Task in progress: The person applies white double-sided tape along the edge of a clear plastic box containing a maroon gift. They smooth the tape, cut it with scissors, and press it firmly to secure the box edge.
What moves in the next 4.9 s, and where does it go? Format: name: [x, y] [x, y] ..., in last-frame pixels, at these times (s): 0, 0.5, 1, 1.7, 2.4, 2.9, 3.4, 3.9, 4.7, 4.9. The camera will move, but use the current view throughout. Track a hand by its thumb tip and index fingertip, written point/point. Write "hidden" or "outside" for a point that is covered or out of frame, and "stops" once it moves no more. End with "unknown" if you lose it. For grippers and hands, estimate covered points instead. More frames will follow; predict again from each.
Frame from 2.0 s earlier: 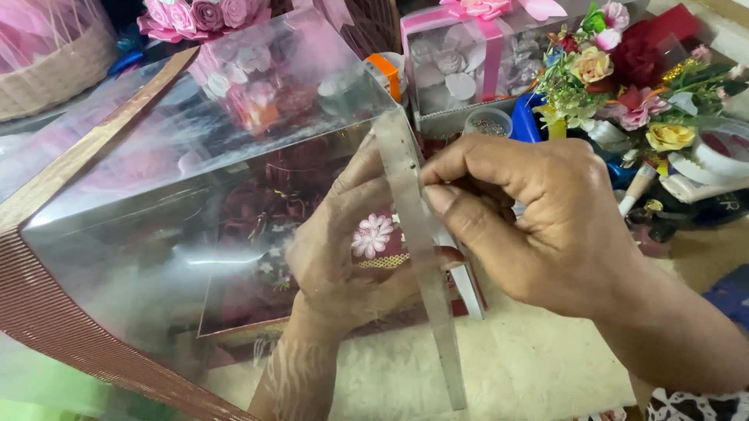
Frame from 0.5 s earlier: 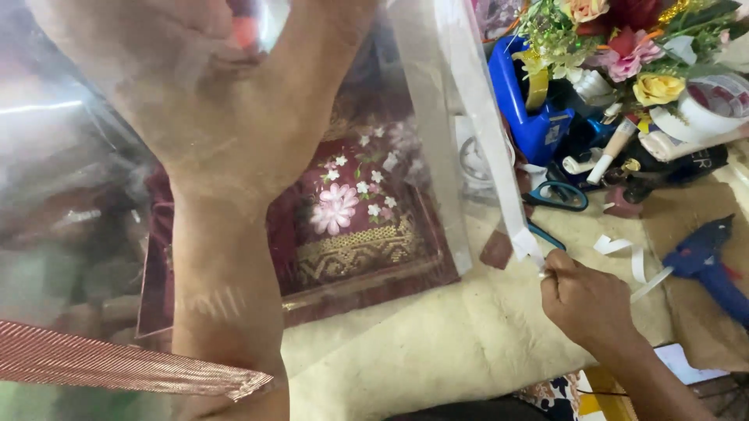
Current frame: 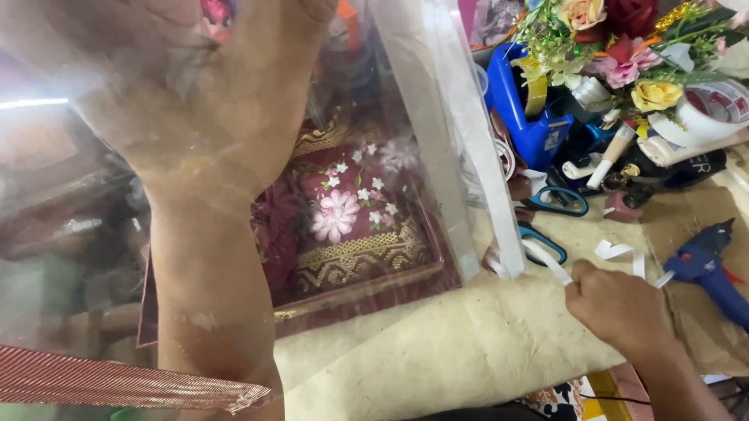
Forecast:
clear plastic box cover with ribbon: [234, 187] [185, 187] [200, 184] [187, 203] [216, 198] [235, 192] [247, 186] [262, 179] [258, 172] [258, 172]
white tape backing strip: [548, 261] [490, 106] hidden hidden hidden hidden hidden hidden hidden hidden
left hand: [353, 31]/[205, 17] outside/[173, 41] [247, 4]/[271, 51] [393, 100]/outside [423, 95]/[427, 75] [416, 66]/[390, 46] [384, 49]/[363, 27] [403, 63]/[375, 22] [409, 75]/[371, 37] [405, 72]/[370, 38]
right hand: [580, 282]/[584, 288] [509, 114]/[506, 116] [512, 300]/[503, 250] [465, 296]/[464, 257] [491, 324]/[484, 312] [471, 326]/[442, 318] [476, 324]/[453, 335] [471, 314]/[453, 332] stops

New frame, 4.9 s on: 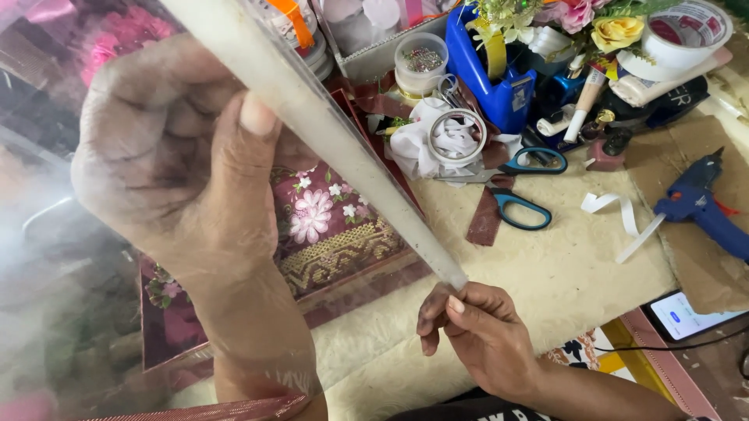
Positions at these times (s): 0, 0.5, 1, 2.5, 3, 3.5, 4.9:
clear plastic box cover with ribbon: [176, 210] [179, 209] [177, 205] [152, 223] [138, 214] [136, 239] [184, 234]
left hand: [262, 92]/[227, 61] [270, 100]/[233, 67] [273, 107]/[246, 86] [393, 271]/[382, 233] [472, 248]/[279, 139] [421, 138]/[320, 18] [424, 186]/[426, 181]
right hand: [450, 303]/[434, 320] [444, 300]/[432, 316] [443, 294]/[433, 314] [474, 263]/[467, 265] [468, 261]/[458, 258] [460, 260]/[450, 266] [447, 268]/[439, 277]

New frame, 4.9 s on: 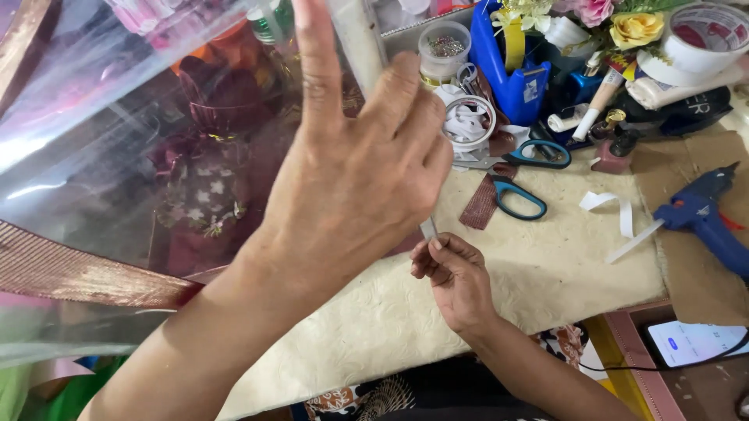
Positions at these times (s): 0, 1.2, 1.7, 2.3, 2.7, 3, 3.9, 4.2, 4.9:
clear plastic box cover with ribbon: [187, 152] [188, 159] [169, 145] [136, 152] [139, 152] [149, 152] [136, 166] [161, 159] [131, 185]
left hand: [401, 133]/[404, 128] [444, 233]/[435, 229] [428, 232]/[437, 211] [325, 112]/[345, 58] [278, 76]/[283, 37] [253, 99]/[251, 78] [347, 42]/[337, 7] unknown
right hand: [431, 243]/[422, 250] [436, 268]/[455, 279] [438, 262]/[451, 275] [426, 251]/[413, 254] [426, 249]/[413, 251] [425, 247]/[413, 250] [425, 248]/[416, 253] [442, 254]/[439, 228] [438, 103]/[443, 133]

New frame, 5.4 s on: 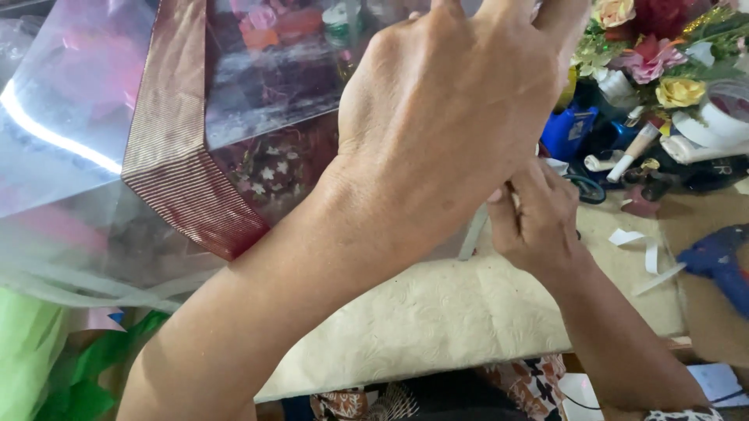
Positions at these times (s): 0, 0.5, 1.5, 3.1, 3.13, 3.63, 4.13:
clear plastic box cover with ribbon: [263, 129] [265, 134] [270, 138] [260, 55] [265, 55] [281, 68] [288, 80]
left hand: outside [465, 9]/outside [63, 264]/outside outside outside [29, 119]/outside [31, 127]/outside
right hand: [500, 181]/[497, 195] [462, 244]/[483, 254] [470, 256]/[465, 237] [434, 30]/[430, 44] [435, 26]/[433, 41] [426, 69]/[416, 69] [441, 74]/[431, 79]

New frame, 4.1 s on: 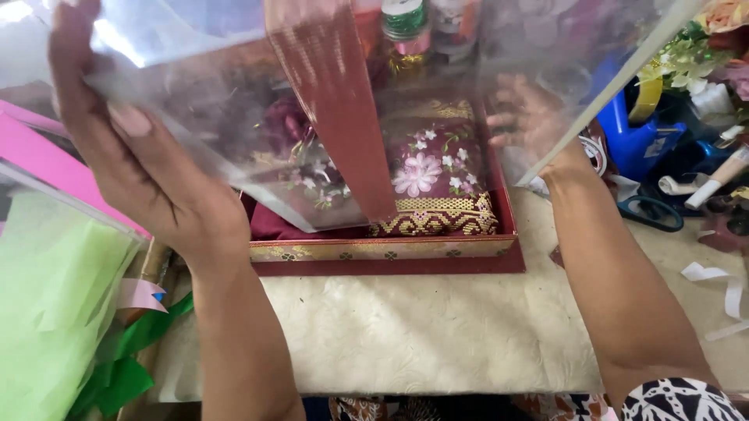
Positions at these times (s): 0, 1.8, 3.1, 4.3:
clear plastic box cover with ribbon: [363, 76] [404, 103] [381, 109] [379, 103]
left hand: [118, 115]/[63, 29] [345, 217]/[258, 235] [329, 220]/[235, 221] [327, 221]/[245, 212]
right hand: [517, 79]/[499, 82] [628, 96]/[689, 27] [611, 185]/[607, 173] [555, 184]/[568, 192]

